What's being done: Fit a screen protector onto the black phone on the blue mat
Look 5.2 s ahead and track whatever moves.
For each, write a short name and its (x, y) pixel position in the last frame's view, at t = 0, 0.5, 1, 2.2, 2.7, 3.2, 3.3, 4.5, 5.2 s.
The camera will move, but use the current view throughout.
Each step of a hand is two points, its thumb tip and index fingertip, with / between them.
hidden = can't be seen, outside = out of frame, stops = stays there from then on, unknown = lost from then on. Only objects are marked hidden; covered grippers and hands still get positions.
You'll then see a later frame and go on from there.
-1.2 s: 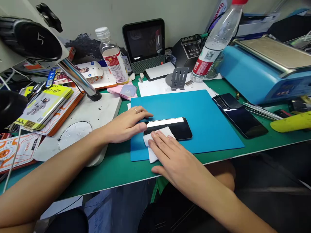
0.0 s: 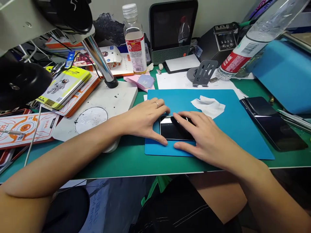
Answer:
black phone with silver edges: (179, 129) (185, 127) (179, 119) (176, 124) (176, 122) stops
left hand: (170, 143)/(169, 115) (171, 147)/(174, 116) (183, 150)/(191, 103) (184, 158)/(189, 105) (185, 154)/(186, 106) (182, 150)/(181, 107) (182, 150)/(180, 107) (181, 150)/(182, 104) (180, 144)/(186, 104)
right hand: (174, 144)/(173, 115) (180, 137)/(185, 105) (181, 137)/(189, 99) (182, 137)/(174, 89) (177, 131)/(169, 90) (177, 128)/(158, 93) (177, 128)/(158, 93) (182, 131)/(159, 94) (180, 145)/(174, 90)

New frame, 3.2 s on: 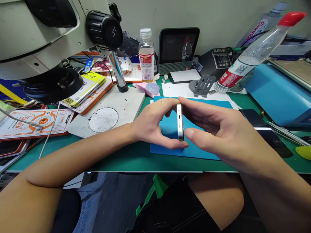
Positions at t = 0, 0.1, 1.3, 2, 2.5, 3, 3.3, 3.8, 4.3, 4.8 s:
black phone with silver edges: (180, 122) (181, 122) (180, 122) (183, 122) (186, 123) (201, 117) (216, 123) (209, 131) (213, 137) (213, 137)
clear glass screen protector: hidden hidden (185, 124) (186, 125) (185, 127) (213, 122) (278, 96) (217, 108) (200, 115) (190, 112)
left hand: (186, 146)/(186, 112) (186, 146)/(185, 112) (185, 146)/(187, 110) (184, 141)/(190, 110) (184, 141)/(190, 109) (186, 142)/(185, 110) (187, 139)/(185, 110) (178, 145)/(179, 124) (179, 151)/(178, 127) (179, 150)/(178, 127)
right hand: (184, 128)/(171, 100) (183, 127)/(171, 99) (187, 130)/(171, 101) (186, 140)/(182, 98) (187, 138)/(183, 101) (212, 134)/(213, 100) (280, 109)/outside (234, 116)/(243, 95) (215, 129)/(228, 97) (215, 117)/(214, 109)

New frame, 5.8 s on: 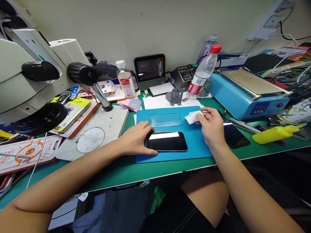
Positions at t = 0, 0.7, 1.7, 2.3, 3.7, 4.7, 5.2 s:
white cleaning wipe: (194, 117) (192, 131) (161, 140) (160, 142) (180, 141) (153, 145) (190, 145)
left hand: (157, 154)/(154, 135) (154, 156)/(154, 135) (156, 157)/(156, 133) (154, 159)/(158, 130) (154, 157)/(156, 134) (149, 136)/(157, 132) (154, 157)/(158, 134)
right hand: (197, 113)/(201, 110) (196, 133)/(195, 125) (146, 169)/(151, 142) (143, 176)/(149, 145) (159, 168)/(171, 140) (136, 182)/(145, 149) (173, 170)/(180, 144)

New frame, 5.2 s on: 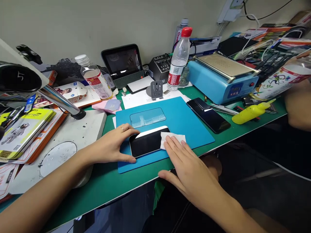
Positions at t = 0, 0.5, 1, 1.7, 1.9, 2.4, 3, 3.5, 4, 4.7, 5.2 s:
white cleaning wipe: (173, 140) (150, 132) (142, 144) (140, 146) (151, 138) (147, 137) (145, 136) (149, 140) (168, 139) (166, 127) (140, 145)
left hand: (137, 162)/(141, 134) (137, 159)/(138, 130) (135, 164)/(138, 134) (133, 165)/(137, 132) (134, 166)/(138, 133) (130, 155)/(141, 132) (127, 148)/(140, 128) (128, 147)/(141, 129) (129, 147)/(140, 132) (128, 145)/(141, 129) (123, 139)/(139, 125)
right hand: (158, 171)/(163, 140) (118, 170)/(141, 132) (133, 179)/(131, 152) (130, 184)/(130, 153) (136, 173)/(142, 143) (123, 176)/(135, 139) (121, 178)/(130, 142) (127, 179)/(139, 144) (160, 167)/(157, 144) (141, 155)/(156, 128) (122, 190)/(129, 149)

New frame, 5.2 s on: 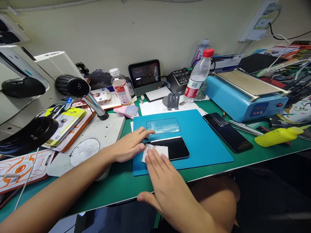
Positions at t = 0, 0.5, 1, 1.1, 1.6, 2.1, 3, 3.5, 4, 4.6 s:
white cleaning wipe: (155, 152) (184, 139) (155, 151) (163, 152) (176, 140) (158, 155) (155, 155) (188, 153) (182, 151) (150, 155)
right hand: (136, 192)/(144, 154) (162, 160)/(173, 135) (135, 194)/(142, 155) (149, 195)/(151, 158) (148, 163)/(165, 138) (137, 203)/(144, 160) (134, 198)/(143, 158) (178, 183)/(176, 153) (155, 192)/(171, 151) (125, 206)/(137, 159)

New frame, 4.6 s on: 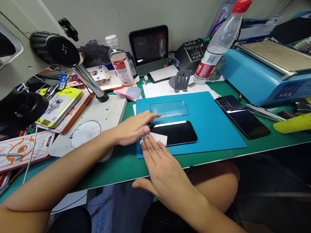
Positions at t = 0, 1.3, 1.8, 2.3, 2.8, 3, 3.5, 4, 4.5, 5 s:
white cleaning wipe: (155, 139) (184, 136) (155, 127) (185, 141) (209, 124) stops
clear glass screen protector: (169, 109) (169, 109) (169, 109) (169, 109) (169, 109) (168, 109) (171, 111) (173, 97) (176, 104) (164, 114)
left hand: (150, 128)/(161, 117) (151, 127)/(161, 117) (144, 123)/(158, 112) (146, 119)/(158, 106) (144, 106)/(149, 105) (141, 113)/(146, 108) (153, 109)/(148, 101) (160, 96)/(154, 90) (172, 115)/(160, 97) (178, 125)/(166, 94)
right hand: (130, 187)/(142, 143) (180, 158)/(171, 142) (139, 166)/(147, 130) (183, 161)/(176, 145) (191, 110)/(192, 103) (176, 114)/(173, 98) (181, 115)/(185, 108) (186, 103)/(183, 97) (192, 114)/(183, 97) (179, 134)/(171, 99)

